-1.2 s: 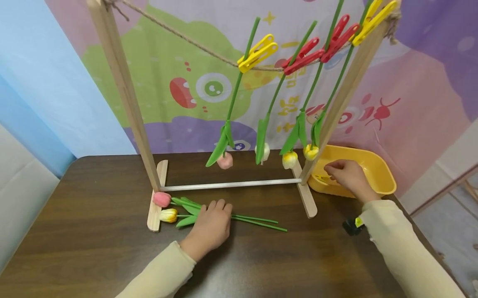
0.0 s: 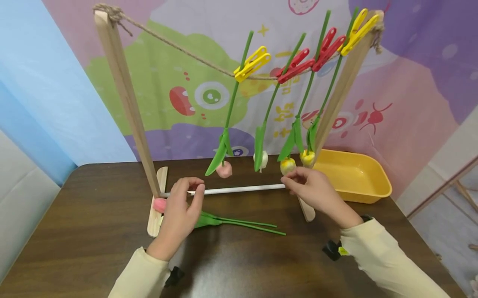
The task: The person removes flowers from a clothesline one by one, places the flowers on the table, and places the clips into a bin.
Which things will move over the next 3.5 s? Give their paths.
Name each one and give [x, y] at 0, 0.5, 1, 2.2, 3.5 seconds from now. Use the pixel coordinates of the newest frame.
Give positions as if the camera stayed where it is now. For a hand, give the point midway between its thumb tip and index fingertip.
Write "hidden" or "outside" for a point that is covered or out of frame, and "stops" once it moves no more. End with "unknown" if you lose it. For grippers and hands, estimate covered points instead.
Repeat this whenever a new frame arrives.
left hand: [203, 183] [200, 167] [206, 149] [220, 117] [237, 103]
right hand: [278, 180] [265, 157] [259, 127] [270, 61] [257, 52]

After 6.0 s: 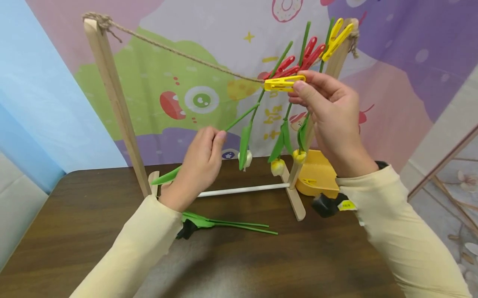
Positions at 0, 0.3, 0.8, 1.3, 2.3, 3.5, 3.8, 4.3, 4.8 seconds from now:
pale pink tulip: [196, 152] [191, 167] [185, 188] [186, 205] [187, 224] [200, 237] [201, 238] [204, 240] [205, 242]
yellow clothespin: [284, 84] [292, 104] [297, 129] [302, 143] [330, 157] [320, 164] [316, 167] [311, 172] [310, 175]
left hand: [222, 140] [224, 157] [225, 180] [225, 199] [225, 216] [235, 232] [235, 233] [237, 236] [233, 239]
right hand: [289, 83] [296, 102] [301, 127] [304, 141] [332, 155] [319, 161] [317, 165] [311, 168] [309, 171]

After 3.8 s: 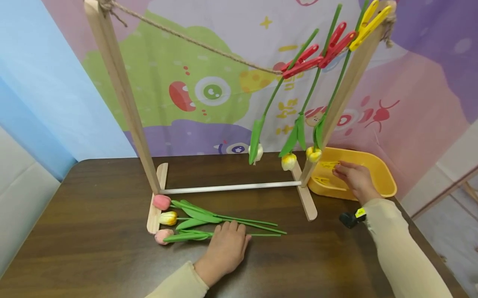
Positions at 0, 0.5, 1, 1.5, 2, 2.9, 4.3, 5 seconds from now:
yellow clothespin: [330, 166] [325, 171] [323, 174] [322, 174] [320, 174] [320, 175] stops
left hand: [243, 231] [245, 235] [241, 237] [239, 236] [239, 235] [239, 234] [231, 220] [231, 189]
right hand: [331, 163] [325, 167] [323, 170] [322, 172] [321, 173] [320, 174] [319, 174] [300, 165]

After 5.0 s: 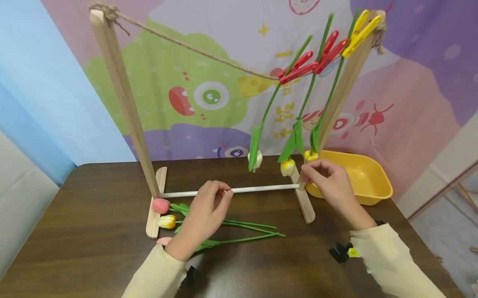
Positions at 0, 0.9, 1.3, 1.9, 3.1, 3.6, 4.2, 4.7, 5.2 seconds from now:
white tulip: [261, 123] [261, 123] [261, 123] [262, 122] [264, 124] [252, 124] [223, 139] [213, 164] [208, 193]
red clothespin: [297, 70] [297, 70] [297, 70] [295, 68] [297, 71] [299, 71] [331, 58] [347, 95] [368, 122]
left hand: [230, 191] [242, 138] [249, 120] [265, 101] [279, 97] [274, 100] [257, 128] [251, 160] [243, 189]
right hand: [297, 168] [305, 98] [308, 71] [303, 63] [303, 71] [308, 70] [340, 62] [352, 98] [368, 125]

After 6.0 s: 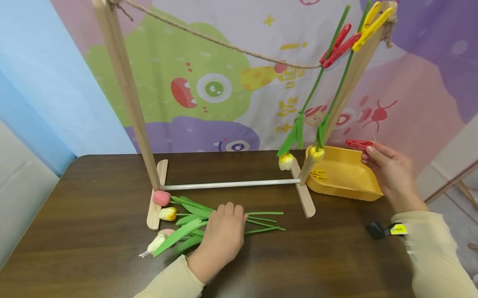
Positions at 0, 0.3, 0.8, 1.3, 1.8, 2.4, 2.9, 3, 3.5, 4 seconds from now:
white tulip: [207, 221] [209, 234] [212, 237] [213, 239] [215, 241] stops
red clothespin: [359, 145] [351, 153] [345, 157] [339, 161] [334, 161] [330, 163] [325, 164] [324, 164] [322, 169] [320, 169]
left hand: [240, 214] [242, 225] [244, 231] [245, 233] [245, 235] [244, 238] [242, 241] stops
right hand: [357, 146] [349, 153] [344, 156] [339, 159] [333, 160] [330, 161] [323, 162] [323, 163] [319, 166] [318, 168]

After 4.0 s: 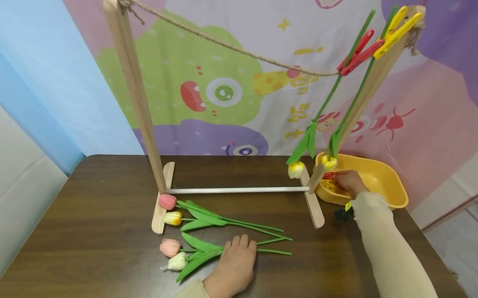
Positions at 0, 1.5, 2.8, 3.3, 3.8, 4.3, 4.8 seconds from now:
left hand: [248, 251] [247, 248] [251, 213] [258, 192] [266, 173] [279, 145] [295, 121]
right hand: [328, 175] [335, 173] [322, 186] [319, 172] [328, 150] [357, 103] [377, 52]

